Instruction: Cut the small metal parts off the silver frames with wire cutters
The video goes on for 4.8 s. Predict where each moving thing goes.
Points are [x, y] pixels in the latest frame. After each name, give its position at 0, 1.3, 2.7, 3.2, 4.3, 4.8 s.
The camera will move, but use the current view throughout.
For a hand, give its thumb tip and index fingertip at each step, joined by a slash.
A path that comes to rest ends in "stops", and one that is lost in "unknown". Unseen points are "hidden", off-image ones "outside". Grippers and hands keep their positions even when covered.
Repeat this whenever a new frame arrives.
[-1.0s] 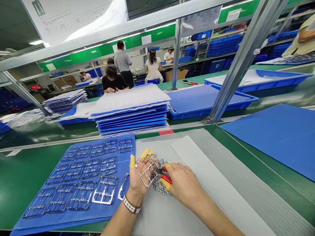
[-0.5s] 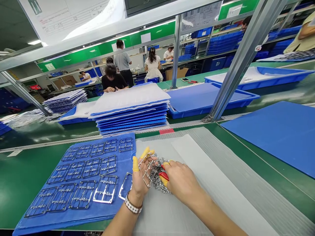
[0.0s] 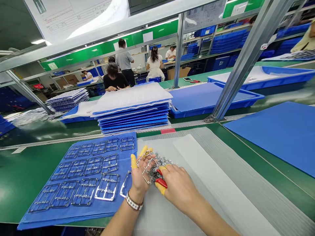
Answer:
red-handled wire cutters: [160, 179] [178, 174] [170, 170] [157, 166] [164, 162] [163, 161]
silver metal frame: [147, 168] [130, 189] [124, 183] stops
silver metal frame: [107, 187] [107, 187] [144, 160] [150, 164] stops
left hand: [133, 153]/[147, 147] [139, 173]/[139, 155] [132, 147]/[144, 142] [144, 152]/[154, 149] stops
right hand: [161, 179]/[161, 176] [175, 174]/[173, 167] [170, 172]/[165, 161] [159, 166]/[158, 162] [165, 161]/[165, 157] [163, 161]/[164, 157]

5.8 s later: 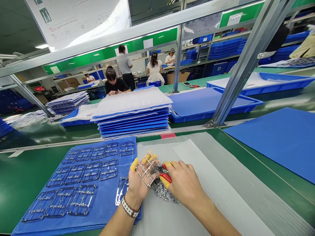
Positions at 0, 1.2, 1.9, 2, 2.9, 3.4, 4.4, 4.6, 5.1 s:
red-handled wire cutters: [165, 174] [161, 177] [158, 179] [161, 176] [153, 187] [157, 173] [162, 167] [163, 167] [164, 169]
left hand: [139, 157]/[150, 153] [135, 158]/[144, 152] [135, 158]/[144, 151] [136, 160]/[144, 151] [138, 155]/[149, 150] [145, 160]/[150, 152] [143, 159]/[153, 155] [144, 159]/[153, 155] [141, 157]/[152, 154]
right hand: [165, 173]/[167, 169] [162, 175]/[163, 172] [160, 179]/[159, 174] [157, 177]/[157, 171] [153, 186]/[148, 178] [155, 174]/[158, 172] [163, 168]/[166, 167] [162, 168]/[166, 167] [165, 169]/[167, 167]

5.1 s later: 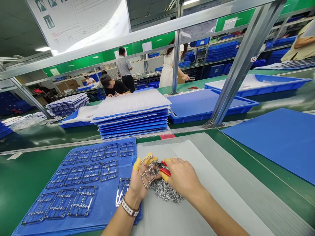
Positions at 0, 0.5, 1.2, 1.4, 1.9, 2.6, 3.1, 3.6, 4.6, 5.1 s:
red-handled wire cutters: [164, 168] [163, 174] [162, 177] [158, 179] [156, 179] [182, 177] [178, 181] [170, 178] [161, 177] [167, 171]
silver metal frame: [149, 172] [147, 170] [145, 168] [146, 170] [146, 170] [126, 193] [125, 189] stops
silver metal frame: [108, 170] [108, 170] [108, 170] [108, 170] [108, 170] [108, 170] [107, 174] [128, 166] [153, 173] [152, 172]
left hand: [141, 157]/[152, 154] [138, 158]/[150, 153] [135, 157]/[146, 152] [137, 156]/[146, 151] [137, 158]/[145, 152] [140, 194]/[138, 168] [111, 178]/[116, 158] [110, 155]/[127, 146] [148, 161]/[154, 154] [146, 160]/[155, 154]
right hand: [165, 169]/[167, 167] [164, 174]/[166, 173] [164, 177]/[165, 175] [159, 179]/[160, 177] [160, 180]/[159, 177] [176, 180]/[175, 170] [175, 185]/[170, 172] [167, 181]/[164, 167] [164, 176]/[161, 168] [167, 172]/[167, 167]

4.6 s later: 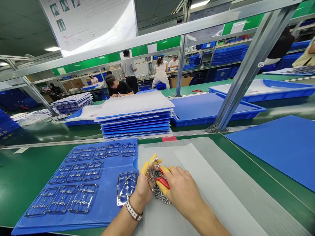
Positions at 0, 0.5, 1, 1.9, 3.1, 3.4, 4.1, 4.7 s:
red-handled wire cutters: [162, 179] [168, 174] [166, 173] [165, 177] [159, 182] [167, 174] [163, 178] [160, 177]
silver metal frame: [154, 174] [153, 174] [153, 174] [151, 171] [149, 172] [150, 171] [152, 162] [151, 175]
left hand: [149, 162]/[155, 156] [147, 161]/[156, 156] [147, 162]/[156, 157] [142, 159]/[153, 155] [140, 158]/[149, 154] [145, 164]/[150, 155] [142, 162]/[145, 151] [142, 159]/[151, 153]
right hand: [165, 179]/[162, 171] [168, 175]/[168, 169] [168, 173]/[167, 168] [169, 177]/[168, 176] [163, 183]/[161, 179] [161, 174]/[160, 170] [161, 176]/[157, 169] [159, 178]/[159, 173]

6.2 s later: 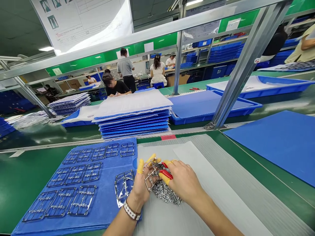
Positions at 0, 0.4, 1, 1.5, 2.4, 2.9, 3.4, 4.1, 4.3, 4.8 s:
red-handled wire cutters: [165, 170] [169, 172] [173, 174] [172, 174] [176, 172] [177, 172] [180, 165] [176, 163] [177, 163] [185, 172]
silver metal frame: [152, 174] [154, 175] [153, 174] [150, 174] [153, 182] [153, 183] [153, 182] [161, 181] stops
left hand: [143, 159]/[156, 156] [149, 162]/[158, 159] [144, 158]/[157, 157] [143, 161]/[150, 154] [150, 165]/[163, 165] [150, 164]/[163, 165] [146, 162]/[164, 165] [164, 186]/[172, 167] [171, 193]/[174, 170] [167, 191]/[170, 169]
right hand: [164, 172]/[165, 167] [167, 175]/[167, 172] [175, 175]/[172, 169] [173, 175]/[171, 166] [177, 171]/[175, 164] [180, 172]/[176, 165] [172, 168]/[172, 162] [169, 165]/[169, 158] [171, 166]/[170, 159] [181, 171]/[177, 163]

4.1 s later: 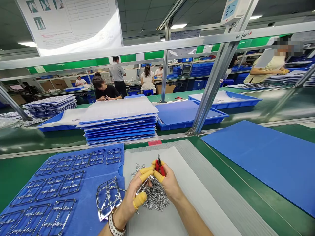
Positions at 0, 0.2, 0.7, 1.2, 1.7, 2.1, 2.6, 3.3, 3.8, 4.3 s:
red-handled wire cutters: [159, 167] [160, 168] [167, 176] [213, 190] [153, 188] [151, 184] [149, 182] [145, 187] [142, 187] [194, 179]
silver metal frame: [143, 186] [145, 188] [145, 186] [134, 181] [131, 177] [135, 178] [135, 178] [132, 176] [133, 178] [141, 179]
left hand: [146, 191]/[154, 172] [151, 198]/[156, 174] [148, 196]/[153, 174] [120, 166]/[138, 160] [122, 163]/[132, 157] [126, 167]/[136, 159] [131, 170]/[137, 161] [126, 165]/[134, 159] [128, 167]/[133, 159] [148, 184]/[143, 163]
right hand: [152, 170]/[153, 163] [154, 171]/[154, 164] [163, 176]/[161, 168] [206, 187]/[206, 181] [154, 188]/[151, 179] [152, 184]/[151, 179] [150, 182]/[151, 181] [147, 188]/[145, 181] [146, 188]/[143, 183] [192, 180]/[189, 175]

